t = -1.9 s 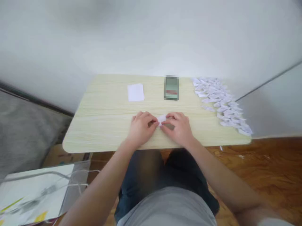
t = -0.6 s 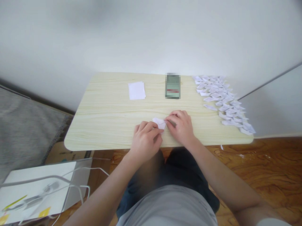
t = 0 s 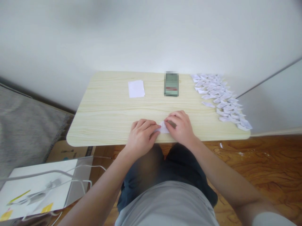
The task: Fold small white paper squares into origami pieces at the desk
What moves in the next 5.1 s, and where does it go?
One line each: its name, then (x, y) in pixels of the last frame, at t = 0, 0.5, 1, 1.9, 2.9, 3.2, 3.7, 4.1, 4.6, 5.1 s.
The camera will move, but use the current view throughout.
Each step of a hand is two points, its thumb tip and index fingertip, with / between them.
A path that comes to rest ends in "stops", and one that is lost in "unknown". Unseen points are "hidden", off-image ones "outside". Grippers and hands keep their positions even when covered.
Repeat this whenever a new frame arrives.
folded white origami paper: (163, 127) (162, 139) (161, 136) (160, 136) (161, 136) (161, 136) (162, 141) (164, 140) (163, 132) (164, 134)
left hand: (158, 132)/(162, 128) (159, 146)/(161, 142) (158, 141)/(160, 139) (157, 135)/(161, 134) (153, 138)/(161, 137) (154, 141)/(160, 138) (156, 145)/(161, 144) (160, 137)/(159, 136) (156, 130)/(157, 130) (159, 135)/(158, 134)
right hand: (167, 123)/(165, 123) (168, 144)/(166, 142) (167, 139)/(166, 139) (165, 135)/(166, 134) (167, 133)/(163, 132) (169, 141)/(163, 138) (167, 142)/(165, 143) (168, 136)/(168, 135) (170, 129)/(169, 130) (167, 132)/(166, 128)

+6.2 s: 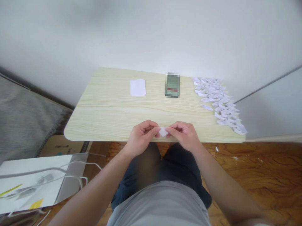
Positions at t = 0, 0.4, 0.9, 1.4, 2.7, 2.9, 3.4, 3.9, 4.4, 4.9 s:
folded white origami paper: (163, 132) (164, 117) (166, 113) (168, 113) (168, 111) (168, 110) (171, 109) (171, 112) (169, 112) (168, 111)
left hand: (160, 129)/(159, 130) (160, 114)/(158, 116) (163, 116)/(162, 114) (165, 119)/(165, 116) (165, 106)/(165, 106) (165, 106)/(165, 107) (167, 106)/(168, 110) (167, 107)/(166, 112) (167, 107)/(165, 113) (168, 109)/(167, 113)
right hand: (167, 129)/(167, 132) (170, 115)/(169, 118) (170, 113)/(170, 111) (171, 114)/(171, 111) (169, 110)/(169, 106) (169, 109)/(169, 106) (170, 108)/(171, 108) (171, 110)/(170, 110) (172, 109)/(173, 114) (171, 109)/(172, 114)

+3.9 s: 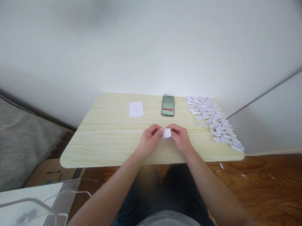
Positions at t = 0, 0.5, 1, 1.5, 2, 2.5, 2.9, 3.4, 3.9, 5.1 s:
folded white origami paper: (167, 133) (165, 133) (165, 133) (164, 129) (165, 129) (165, 129) (165, 128) (165, 127) (166, 124) (172, 57)
stack of white paper squares: (136, 109) (136, 109) (136, 109) (136, 109) (136, 109) (136, 109) (137, 108) (135, 106) (138, 109) (139, 84)
left hand: (163, 129)/(163, 133) (163, 129)/(162, 134) (164, 131)/(163, 134) (163, 131)/(163, 130) (161, 129)/(163, 129) (161, 130)/(164, 132) (142, 114)/(138, 110) (135, 109)/(134, 113) (137, 110)/(138, 110) (156, 60)/(156, 57)
right hand: (167, 132)/(166, 131) (168, 131)/(169, 135) (167, 131)/(168, 135) (167, 129)/(169, 134) (165, 131)/(168, 135) (164, 132)/(166, 134) (165, 130)/(168, 133) (164, 130)/(168, 134) (166, 125)/(167, 129) (170, 60)/(167, 62)

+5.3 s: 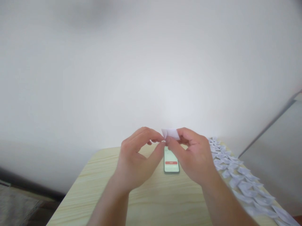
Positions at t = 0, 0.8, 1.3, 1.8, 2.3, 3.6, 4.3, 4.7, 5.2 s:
folded white origami paper: (170, 134) (171, 143) (165, 139) (168, 146) (166, 148) (163, 142) (161, 150) (164, 148) (164, 146)
left hand: (160, 145)/(163, 143) (162, 139)/(164, 146) (159, 138)/(161, 142) (163, 144)/(164, 150) (164, 144)/(165, 150) (163, 145)/(151, 155) (159, 145)/(159, 144) (161, 155)/(159, 146) (160, 149)/(159, 147)
right hand: (170, 139)/(167, 141) (172, 142)/(167, 140) (175, 139)/(170, 135) (170, 144)/(169, 141) (167, 148)/(167, 144) (167, 144)/(165, 143) (168, 154)/(166, 147) (172, 153)/(170, 146) (169, 149)/(170, 143)

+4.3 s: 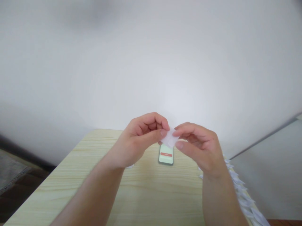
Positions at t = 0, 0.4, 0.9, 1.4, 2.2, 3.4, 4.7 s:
folded white origami paper: (170, 137) (174, 136) (175, 133) (177, 132) (174, 138) (175, 129) (175, 126)
left hand: (168, 132)/(168, 132) (171, 143)/(169, 133) (171, 136)/(169, 134) (174, 136)/(173, 129) (171, 133)/(171, 133) (169, 131)/(168, 137) (169, 131)/(169, 133)
right hand: (176, 143)/(175, 135) (181, 143)/(181, 135) (180, 137)/(182, 131) (181, 133)/(185, 132) (174, 135)/(176, 141) (183, 127)/(181, 129) (178, 133)/(180, 128)

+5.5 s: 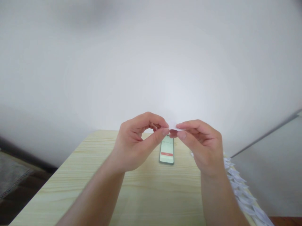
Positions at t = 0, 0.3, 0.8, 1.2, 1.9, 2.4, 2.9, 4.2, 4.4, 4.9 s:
folded white origami paper: (173, 127) (173, 127) (172, 127) (171, 126) (173, 127) (173, 127) (171, 125) (168, 136) (169, 135) (171, 138)
left hand: (168, 131)/(168, 129) (170, 132)/(169, 131) (169, 132)/(166, 131) (169, 130)/(164, 127) (170, 130)/(166, 126) (167, 130)/(166, 135) (164, 128)/(162, 133) (165, 131)/(164, 134) (164, 130)/(164, 133) (166, 133)/(166, 135)
right hand: (178, 133)/(179, 128) (179, 133)/(179, 130) (179, 130)/(184, 132) (177, 129)/(184, 133) (174, 131)/(173, 136) (174, 130)/(176, 136) (177, 130)/(178, 137) (175, 134)/(176, 138) (172, 140)/(172, 134) (174, 142)/(172, 137)

